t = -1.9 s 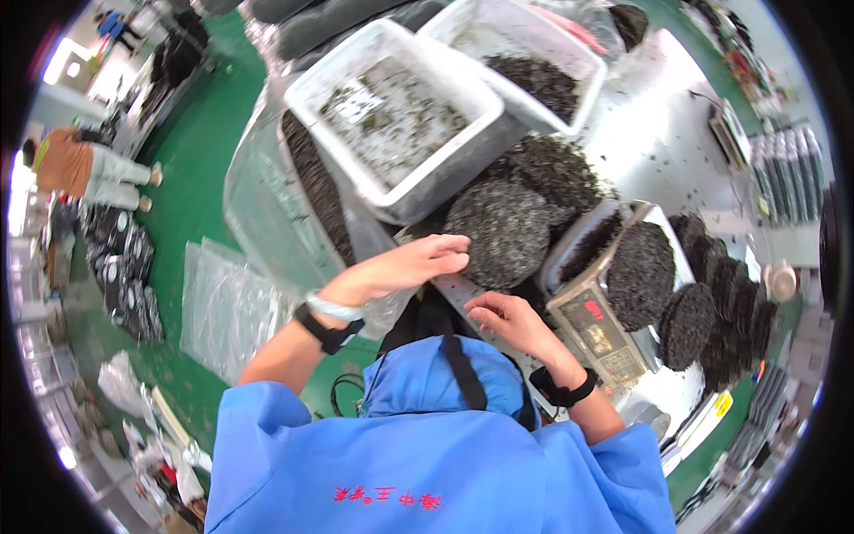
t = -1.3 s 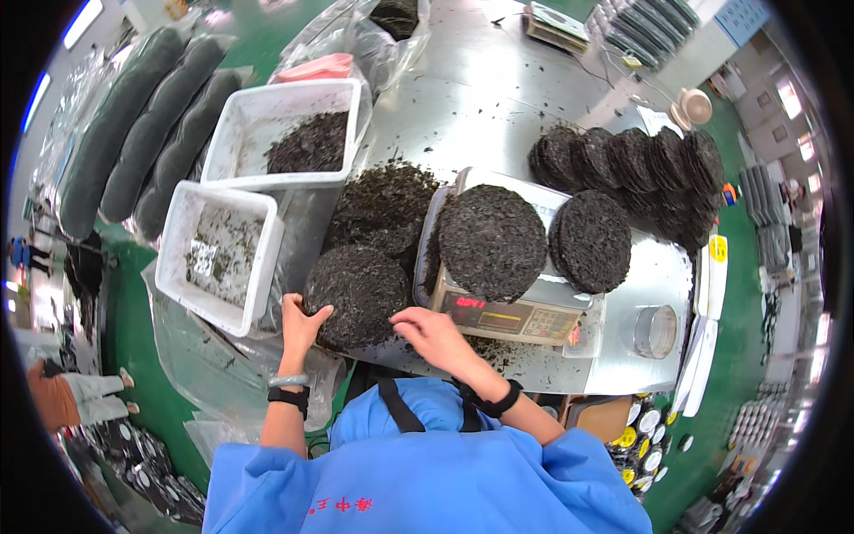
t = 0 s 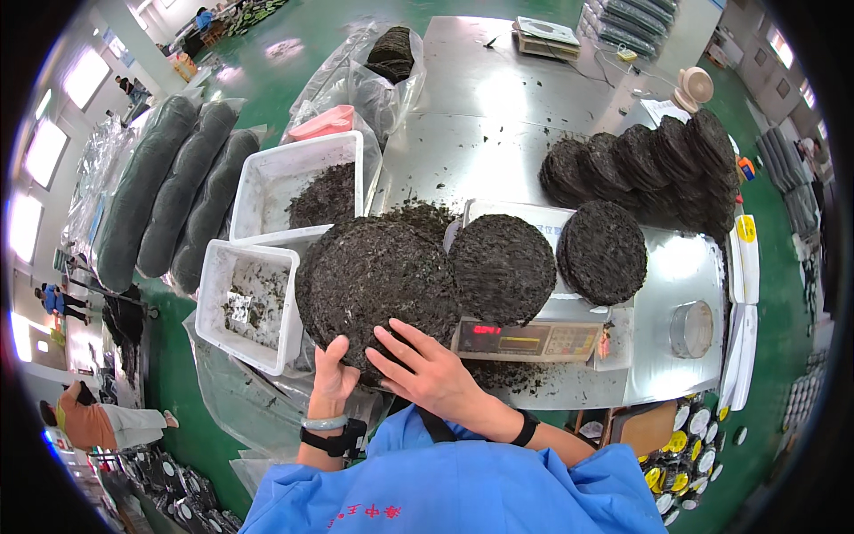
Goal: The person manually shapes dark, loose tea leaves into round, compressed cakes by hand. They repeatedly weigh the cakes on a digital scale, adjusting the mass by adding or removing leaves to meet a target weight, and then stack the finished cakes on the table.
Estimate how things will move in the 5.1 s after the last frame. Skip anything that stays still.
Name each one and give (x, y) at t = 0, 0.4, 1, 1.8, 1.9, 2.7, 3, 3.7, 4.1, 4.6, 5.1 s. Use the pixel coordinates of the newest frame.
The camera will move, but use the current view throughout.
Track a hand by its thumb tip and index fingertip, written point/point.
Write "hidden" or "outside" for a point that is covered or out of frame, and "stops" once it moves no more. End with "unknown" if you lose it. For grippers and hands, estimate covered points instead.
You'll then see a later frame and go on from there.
round dark leaf cake: (374, 294) (352, 316) (247, 386) (244, 409) (242, 400) (369, 309) (392, 299) (346, 304) (360, 308) (370, 325) (325, 296)
round dark leaf cake: hidden hidden hidden hidden hidden hidden hidden (478, 256) (438, 290) stops
left hand: (340, 337)/(347, 305) (334, 376)/(324, 331) (250, 429)/(236, 404) (247, 448)/(237, 427) (243, 438)/(232, 416) (300, 336)/(344, 308) (356, 360)/(365, 304) (303, 338)/(303, 314) (327, 340)/(328, 313) (319, 341)/(323, 317) (335, 342)/(336, 321)
right hand: (393, 374)/(378, 348) (428, 294)/(429, 286) (260, 290)/(260, 288) (206, 336)/(207, 336) (230, 300)/(224, 291) (521, 287)/(549, 253) (370, 378)/(394, 303) (531, 289)/(533, 261) (414, 376)/(407, 312) (426, 322)/(428, 280) (378, 326)/(383, 312)

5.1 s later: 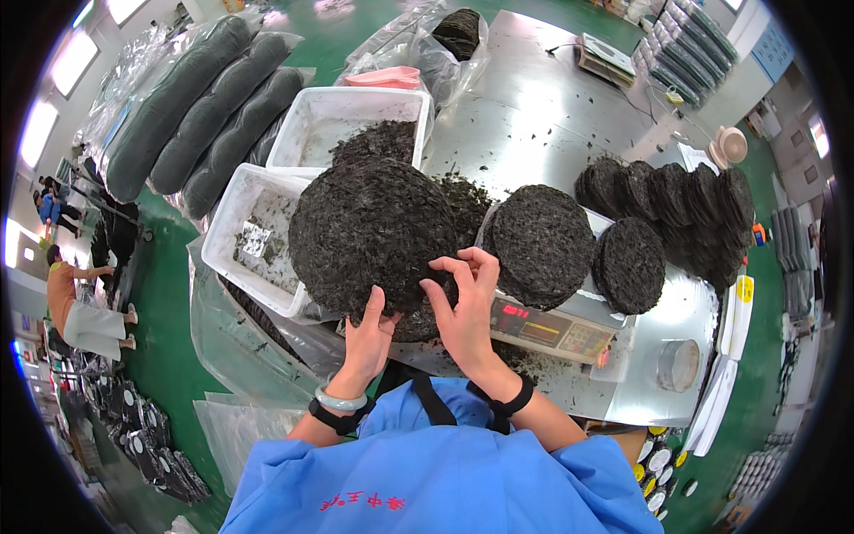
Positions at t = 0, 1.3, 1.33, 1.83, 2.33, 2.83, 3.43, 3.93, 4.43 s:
round dark leaf cake: (374, 240) (542, 226) (565, 222) (508, 206) (504, 212) (562, 213) (547, 246) stops
left hand: (376, 289)/(377, 269) (374, 296)/(374, 265) (379, 293)/(378, 262) (486, 293)/(495, 300) (483, 301)/(489, 306) (427, 309)/(430, 308) (379, 313)/(382, 311) (270, 246)/(251, 215) (410, 289)/(399, 255)
right hand: (430, 281)/(442, 267) (543, 279)/(549, 262) (566, 275)/(578, 255) (545, 255)/(542, 240) (542, 259)/(538, 245) (577, 276)/(581, 240) (417, 305)/(412, 298) (404, 332)/(395, 315) (489, 336)/(484, 320)

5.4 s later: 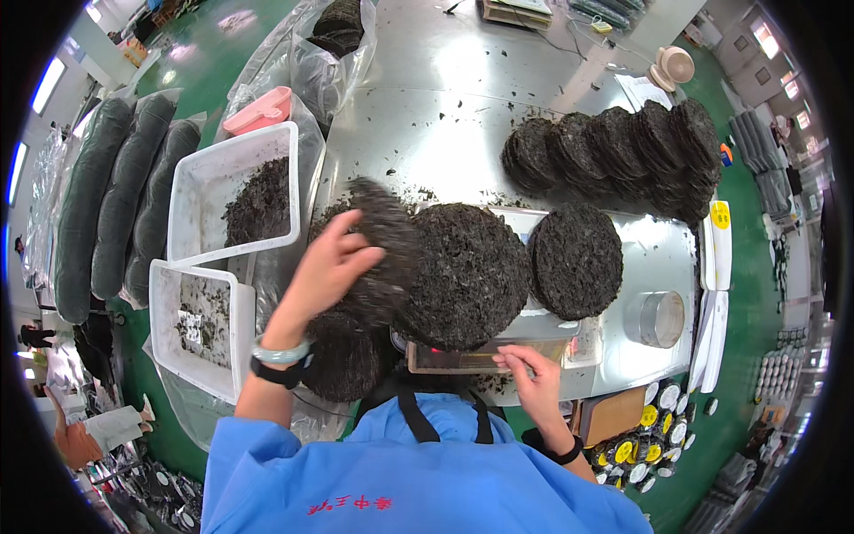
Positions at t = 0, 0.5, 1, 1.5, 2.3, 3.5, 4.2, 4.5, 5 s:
stack of round dark leaf cakes: (576, 260) (576, 260) (576, 260) (576, 260) (576, 260) (576, 260) (576, 260) (576, 260) (469, 254)
torn piece of dark leaf cake: (379, 251) (401, 272) (406, 271) (434, 269) (445, 276) (445, 276) (445, 276) (445, 276) hidden
left hand: (380, 253)/(362, 215) (392, 251)/(408, 250) (393, 254)/(407, 250) (428, 263)/(425, 240) (399, 339)/(428, 326) (434, 317)/(448, 280) (422, 333)/(428, 315) (212, 311)/(186, 294) (376, 283)/(393, 281)
right hand: (510, 358)/(503, 351) (463, 273)/(461, 268) (460, 276)/(461, 270) (491, 254)/(487, 259) (437, 338)/(437, 337) (469, 291)/(477, 288) (432, 341)/(432, 333) (574, 276)/(617, 266) (477, 307)/(464, 282)

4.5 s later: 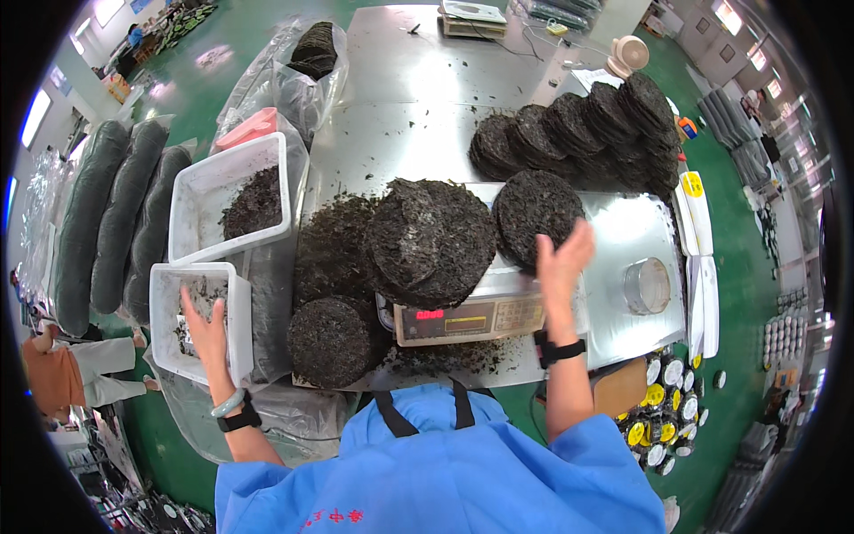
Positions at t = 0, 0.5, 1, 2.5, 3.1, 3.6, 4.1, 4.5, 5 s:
stack of round dark leaf cakes: (538, 220) (437, 221) (417, 241) (440, 150) stops
round dark leaf cake: (334, 342) (334, 342) (334, 342) (334, 342) (334, 342) (336, 337) (320, 338) (291, 354) (245, 389)
left hand: (212, 301)/(187, 286) (359, 257)/(376, 262) (365, 242)/(388, 242) (395, 152)/(375, 148) (319, 334)/(292, 317) (323, 357)/(306, 362) (297, 360)/(299, 344) (273, 391)/(262, 360) (241, 422)/(235, 404)
right hand: (541, 236)/(580, 222) (449, 264)/(433, 236) (457, 212)/(463, 226) (548, 262)/(558, 242) (414, 233)/(418, 219) (360, 376)/(353, 339) (355, 304)/(354, 298) (317, 296)/(315, 289) (185, 291)/(186, 283)

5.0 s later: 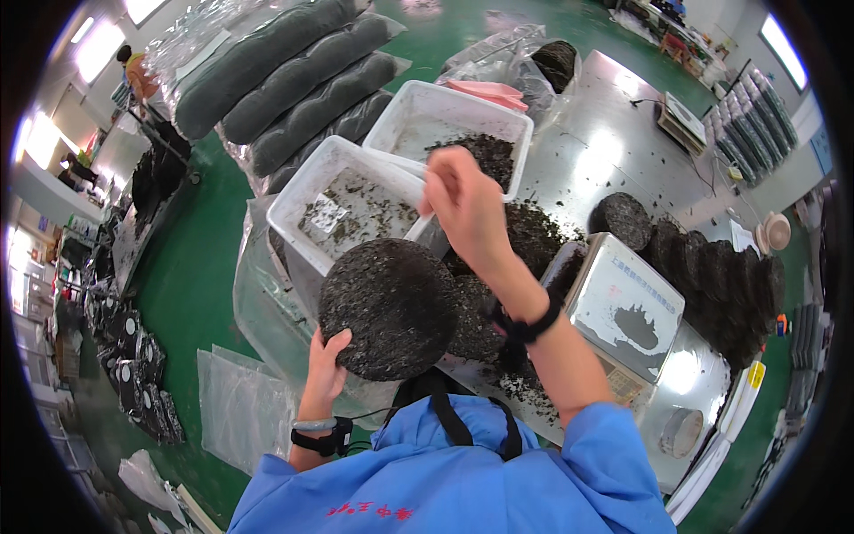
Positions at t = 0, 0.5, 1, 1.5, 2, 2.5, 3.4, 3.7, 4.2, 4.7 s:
round dark leaf cake: (388, 308) (445, 286) (516, 289) (495, 297) (397, 310) (358, 304) (518, 287) (531, 279) (486, 269) (517, 280)
round dark leaf cake: hidden hidden hidden hidden hidden hidden hidden hidden (682, 289) (692, 311)
left hand: (346, 332)/(344, 311) (429, 345)/(404, 281) (462, 306)/(464, 282) (431, 317)/(438, 290) (341, 341)/(351, 317) (317, 344)/(327, 320) (469, 318)/(474, 283) (488, 337)/(476, 286) (434, 281)/(449, 270) (485, 312)/(487, 279)
right hand: (426, 185)/(430, 179) (419, 373)/(455, 287) (510, 343)/(537, 300) (530, 295)/(538, 286) (433, 293)/(432, 283) (373, 242)/(375, 197) (528, 337)/(564, 300) (501, 347)/(542, 294) (613, 332)/(633, 297) (533, 339)/(576, 293)

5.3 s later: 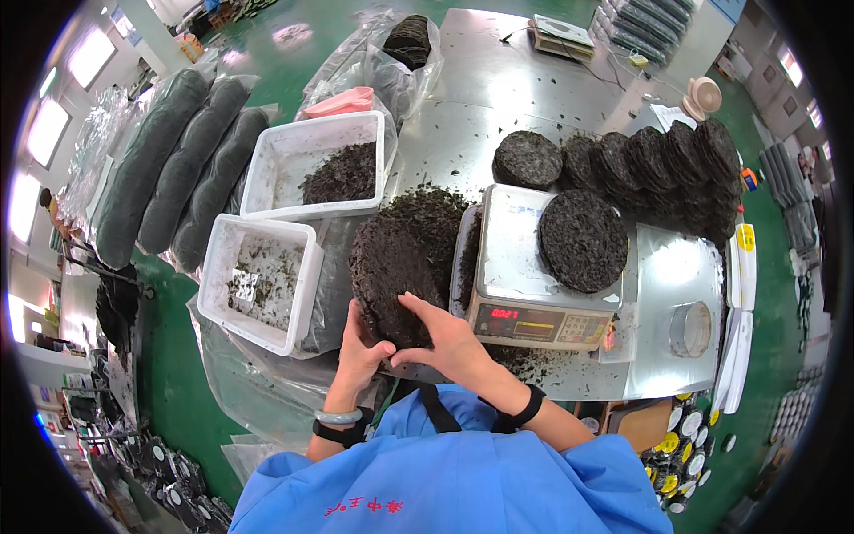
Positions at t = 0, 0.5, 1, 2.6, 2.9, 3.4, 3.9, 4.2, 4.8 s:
round dark leaf cake: (394, 284) (381, 286) (392, 291) (515, 242) stops
round dark leaf cake: (583, 240) (583, 240) (583, 240) (604, 243) (610, 251) stops
round dark leaf cake: hidden hidden hidden (405, 314) (405, 314) (404, 317) (395, 318) (378, 316) (334, 333)
left hand: (398, 343)/(370, 293) (336, 324)/(350, 297) (384, 341)/(372, 304) (483, 263)/(447, 236) (426, 263)/(406, 247) (387, 336)/(361, 326) (376, 332)/(373, 319) (358, 335)/(356, 319) (330, 362)/(327, 341)
right hand: (396, 356)/(407, 298) (553, 260)/(581, 230) (417, 347)/(405, 300) (596, 275)/(604, 256) (609, 279)/(620, 259) (427, 363)/(420, 338) (399, 329)/(398, 322) (377, 330)/(379, 325) (319, 318)/(315, 311)

